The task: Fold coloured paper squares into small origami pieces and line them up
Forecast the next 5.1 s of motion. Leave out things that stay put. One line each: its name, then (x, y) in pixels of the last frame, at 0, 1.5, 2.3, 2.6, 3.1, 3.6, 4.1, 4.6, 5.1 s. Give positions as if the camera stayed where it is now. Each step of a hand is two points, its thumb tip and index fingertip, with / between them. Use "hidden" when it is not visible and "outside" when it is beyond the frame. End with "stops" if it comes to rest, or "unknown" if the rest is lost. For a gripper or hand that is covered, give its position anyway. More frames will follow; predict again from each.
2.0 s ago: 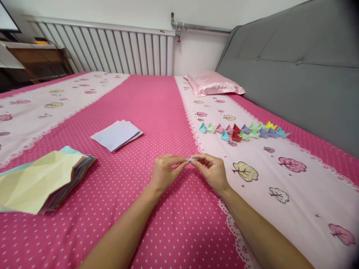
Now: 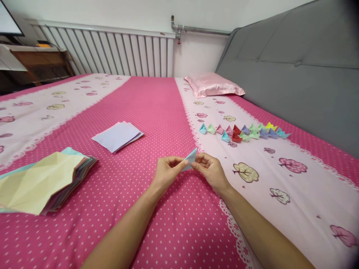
light blue origami paper: (190, 159) (190, 167) (186, 168) (184, 165) (189, 165) (189, 166) (187, 162) (191, 164) (193, 167)
left hand: (190, 160)/(189, 164) (188, 161)/(191, 164) (196, 170)/(197, 169) (190, 168)/(195, 172) (187, 163)/(193, 164) (192, 165)/(192, 153) (192, 165)/(188, 147) (197, 170)/(192, 155) (199, 174)/(198, 179)
right hand: (192, 163)/(192, 159) (193, 161)/(188, 158) (192, 162)/(186, 156) (188, 168)/(185, 158) (192, 165)/(203, 146) (198, 168)/(189, 160) (197, 166)/(188, 158) (192, 162)/(191, 164) (196, 159)/(196, 163)

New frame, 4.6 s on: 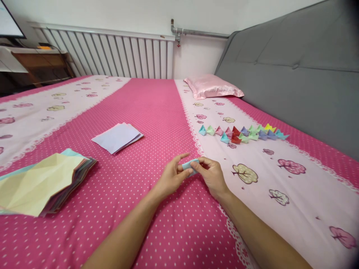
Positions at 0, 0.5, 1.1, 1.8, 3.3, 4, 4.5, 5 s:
light blue origami paper: (191, 165) (193, 168) (194, 170) (189, 160) (182, 170) stops
left hand: (196, 171)/(192, 157) (198, 175)/(197, 180) (198, 178)/(194, 185) (191, 163)/(193, 170) (184, 160)/(184, 170) (182, 160)/(183, 167) (183, 161)/(183, 167) (185, 162)/(186, 169)
right hand: (192, 163)/(191, 165) (195, 160)/(195, 164) (195, 160)/(197, 167) (194, 162)/(194, 161) (190, 178)/(180, 168) (189, 179)/(181, 169) (187, 180)/(181, 169) (187, 174)/(183, 169)

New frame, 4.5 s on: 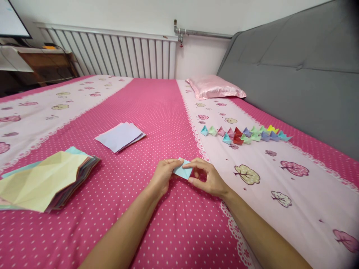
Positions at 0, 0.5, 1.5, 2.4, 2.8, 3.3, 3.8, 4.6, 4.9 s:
light blue origami paper: (183, 169) (185, 170) (191, 165) (187, 166) (187, 169) (188, 160) (190, 164) (192, 161) (191, 159)
left hand: (185, 160)/(185, 167) (187, 162)/(188, 168) (194, 163)/(199, 164) (191, 162)/(191, 166) (194, 165)/(190, 169) (196, 167)/(193, 168) (194, 168)/(191, 172) (191, 164)/(190, 161) (192, 164)/(190, 159)
right hand: (189, 179)/(183, 168) (190, 174)/(185, 169) (196, 163)/(193, 164) (193, 165)/(198, 159) (192, 166)/(191, 161) (196, 161)/(197, 162) (194, 163)/(193, 161) (196, 163)/(196, 161) (196, 162)/(194, 158)

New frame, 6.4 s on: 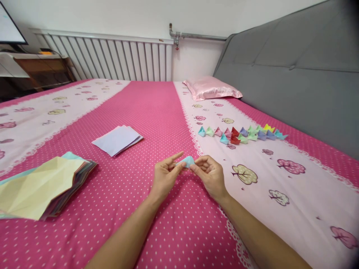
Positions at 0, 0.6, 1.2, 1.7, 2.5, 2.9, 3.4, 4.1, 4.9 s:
light blue origami paper: (188, 161) (189, 169) (161, 181) (142, 178) (171, 148) (169, 149) (174, 144) (172, 149) (173, 148)
left hand: (187, 163)/(184, 153) (192, 170)/(191, 172) (162, 186)/(162, 174) (144, 189)/(145, 173) (173, 148)/(177, 145) (167, 153)/(171, 146) (172, 150)/(175, 146) (179, 153)/(175, 159) (177, 153)/(178, 154)
right hand: (191, 166)/(193, 164) (192, 166)/(191, 169) (161, 170)/(162, 176) (143, 166)/(141, 174) (174, 141)/(174, 142) (164, 148)/(168, 145) (169, 146)/(170, 142) (174, 140)/(174, 149) (175, 139)/(173, 143)

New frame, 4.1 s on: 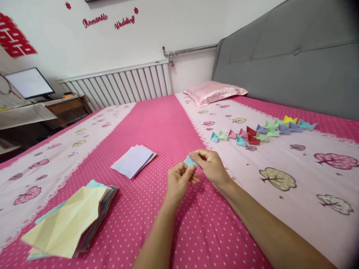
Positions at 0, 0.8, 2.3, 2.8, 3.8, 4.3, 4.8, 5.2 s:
light blue origami paper: (190, 162) (191, 162) (187, 166) (186, 169) (184, 166) (184, 167) (183, 168) (183, 164)
left hand: (198, 166)/(195, 173) (196, 166)/(197, 167) (190, 167)/(192, 166) (182, 166)/(187, 164) (182, 167)/(180, 162) (186, 165)/(178, 159) (188, 169)/(181, 162) (186, 166)/(178, 161)
right hand: (191, 153)/(192, 162) (192, 152)/(190, 156) (190, 170)/(187, 163) (191, 173)/(187, 165) (190, 170)/(187, 166) (190, 164)/(188, 161) (189, 166)/(186, 163) (185, 167)/(185, 161)

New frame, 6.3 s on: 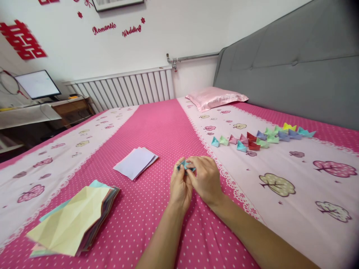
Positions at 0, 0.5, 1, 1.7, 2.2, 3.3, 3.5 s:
light blue origami paper: (186, 165) (188, 167) (185, 173) (182, 173) (183, 171) (187, 172) (188, 173)
left hand: (183, 165)/(183, 159) (186, 165)/(187, 160) (185, 169)/(186, 167) (183, 171)/(184, 169) (184, 169)/(185, 167) (182, 166)/(187, 167) (181, 165)/(189, 167)
right hand: (189, 167)/(186, 163) (190, 166)/(188, 165) (188, 169)/(185, 171) (186, 174)/(182, 172) (189, 171)/(184, 170) stops

